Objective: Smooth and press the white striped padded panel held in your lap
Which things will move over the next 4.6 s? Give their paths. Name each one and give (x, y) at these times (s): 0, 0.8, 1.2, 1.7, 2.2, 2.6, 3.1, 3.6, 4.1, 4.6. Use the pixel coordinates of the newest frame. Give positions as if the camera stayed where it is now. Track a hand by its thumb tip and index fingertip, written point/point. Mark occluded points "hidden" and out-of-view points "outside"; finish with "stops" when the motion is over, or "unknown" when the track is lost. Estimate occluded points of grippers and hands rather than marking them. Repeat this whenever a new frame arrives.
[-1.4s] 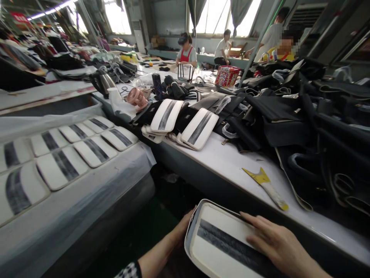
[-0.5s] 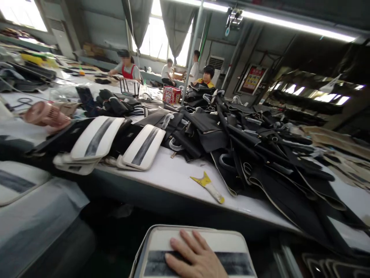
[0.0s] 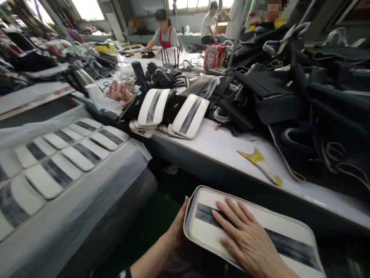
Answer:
right hand: (221, 237)/(212, 214) (220, 247)/(214, 218) (218, 247)/(212, 217) (221, 249)/(214, 217) (218, 243)/(212, 214) (221, 246)/(214, 217) (219, 235)/(213, 210) (222, 234)/(214, 213) (220, 231)/(211, 211) (217, 230)/(208, 211)

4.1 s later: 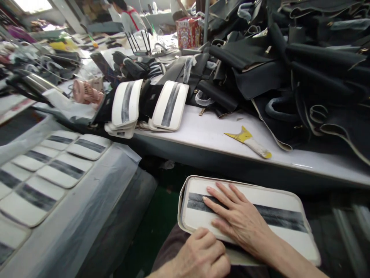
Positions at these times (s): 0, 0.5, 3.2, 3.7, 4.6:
white padded panel with dark stripe: (246, 214) (243, 218) (224, 209) (228, 214) (231, 212)
left hand: (228, 262)/(222, 263) (226, 255)/(218, 263) (189, 175)/(187, 179) (217, 176)/(213, 180) (249, 179)/(243, 183)
right hand: (215, 218)/(203, 201) (213, 217)/(201, 201) (212, 231)/(205, 206) (210, 237)/(204, 204) (208, 228)/(204, 199)

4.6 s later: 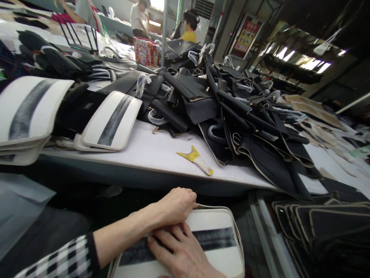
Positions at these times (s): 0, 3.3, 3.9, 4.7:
white padded panel with dark stripe: (178, 247) (188, 250) (191, 249) (191, 248)
right hand: outside/(147, 242) (129, 276)/(124, 240) outside/(126, 240) outside/(128, 237)

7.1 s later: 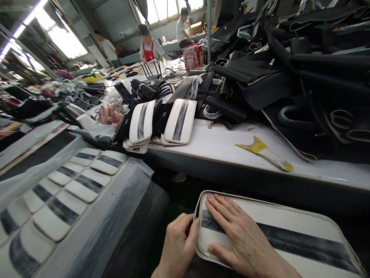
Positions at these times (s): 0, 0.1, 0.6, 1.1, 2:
left hand: (199, 220)/(200, 227) (199, 218)/(200, 225) (198, 219)/(200, 227) (204, 226)/(203, 218) (206, 215)/(198, 217)

